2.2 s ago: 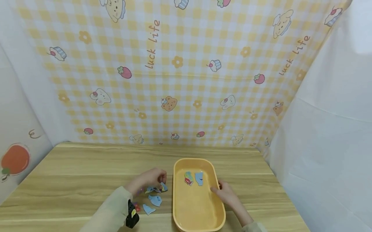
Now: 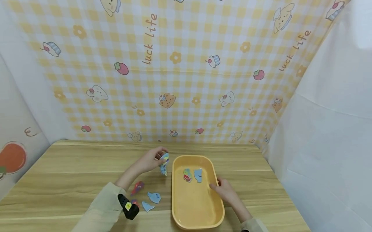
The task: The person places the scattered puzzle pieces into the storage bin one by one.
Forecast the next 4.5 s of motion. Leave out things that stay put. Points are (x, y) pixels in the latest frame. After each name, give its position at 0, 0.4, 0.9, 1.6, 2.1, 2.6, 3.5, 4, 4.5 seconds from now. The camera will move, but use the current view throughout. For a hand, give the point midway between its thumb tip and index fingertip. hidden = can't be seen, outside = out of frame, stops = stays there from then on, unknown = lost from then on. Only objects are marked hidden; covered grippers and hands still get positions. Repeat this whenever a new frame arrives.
long blue and yellow puzzle piece: (164, 164) (173, 164) (182, 172) (184, 180) (185, 185) (184, 191) (182, 193) stops
left hand: (164, 158) (172, 158) (183, 166) (184, 174) (186, 179) (182, 184) (179, 185) stops

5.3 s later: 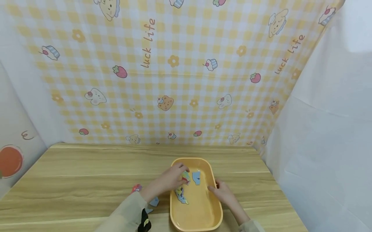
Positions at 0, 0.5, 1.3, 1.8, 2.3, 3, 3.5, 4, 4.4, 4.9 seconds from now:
red and purple puzzle piece: (136, 189) (136, 189) (136, 189) (136, 189) (135, 190) (136, 190) (135, 191) (136, 187) (141, 184) (147, 179)
left hand: (185, 179) (172, 172) (146, 180) (138, 189) (135, 190) (135, 192) (136, 190) (137, 184) (140, 181) (146, 175)

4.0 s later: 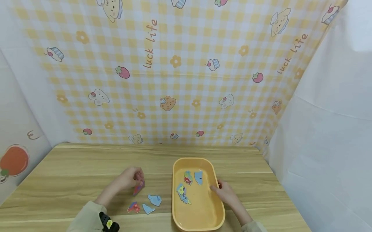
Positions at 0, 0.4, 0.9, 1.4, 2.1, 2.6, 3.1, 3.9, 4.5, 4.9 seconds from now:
red and purple puzzle piece: (139, 186) (143, 183) (150, 179) (159, 173) (166, 169) (175, 168) (187, 173) (193, 183) (194, 190) (195, 193)
left hand: (139, 184) (142, 180) (149, 175) (157, 169) (164, 165) (173, 163) (185, 169) (192, 179) (193, 186) (192, 186)

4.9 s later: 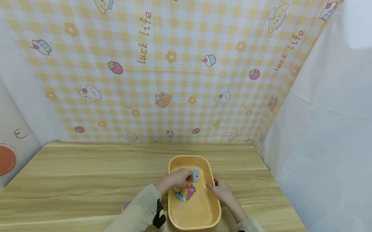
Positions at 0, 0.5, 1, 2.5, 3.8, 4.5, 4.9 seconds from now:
left hand: (188, 185) (186, 182) (183, 179) (188, 196) (189, 196) (190, 193) (178, 169)

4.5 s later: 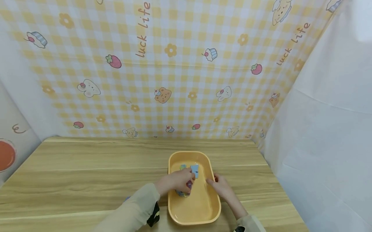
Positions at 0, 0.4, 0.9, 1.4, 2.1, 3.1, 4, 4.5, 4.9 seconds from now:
light blue puzzle piece with dark mark: (151, 195) (151, 195) (151, 195) (151, 195) (151, 195) (152, 184) (166, 168) (188, 172) (195, 180)
left hand: (190, 189) (178, 165) (154, 174) (148, 189) (149, 198) (151, 184) (166, 166) (186, 169) (194, 178)

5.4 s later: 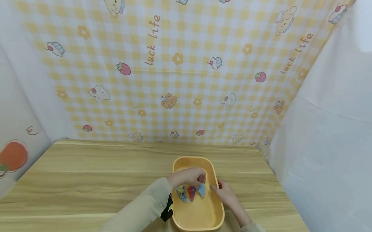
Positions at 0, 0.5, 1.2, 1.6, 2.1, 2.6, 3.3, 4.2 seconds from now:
left hand: (200, 187) (202, 189) (201, 188) (193, 180) (177, 176) (152, 192) (143, 212) (147, 204)

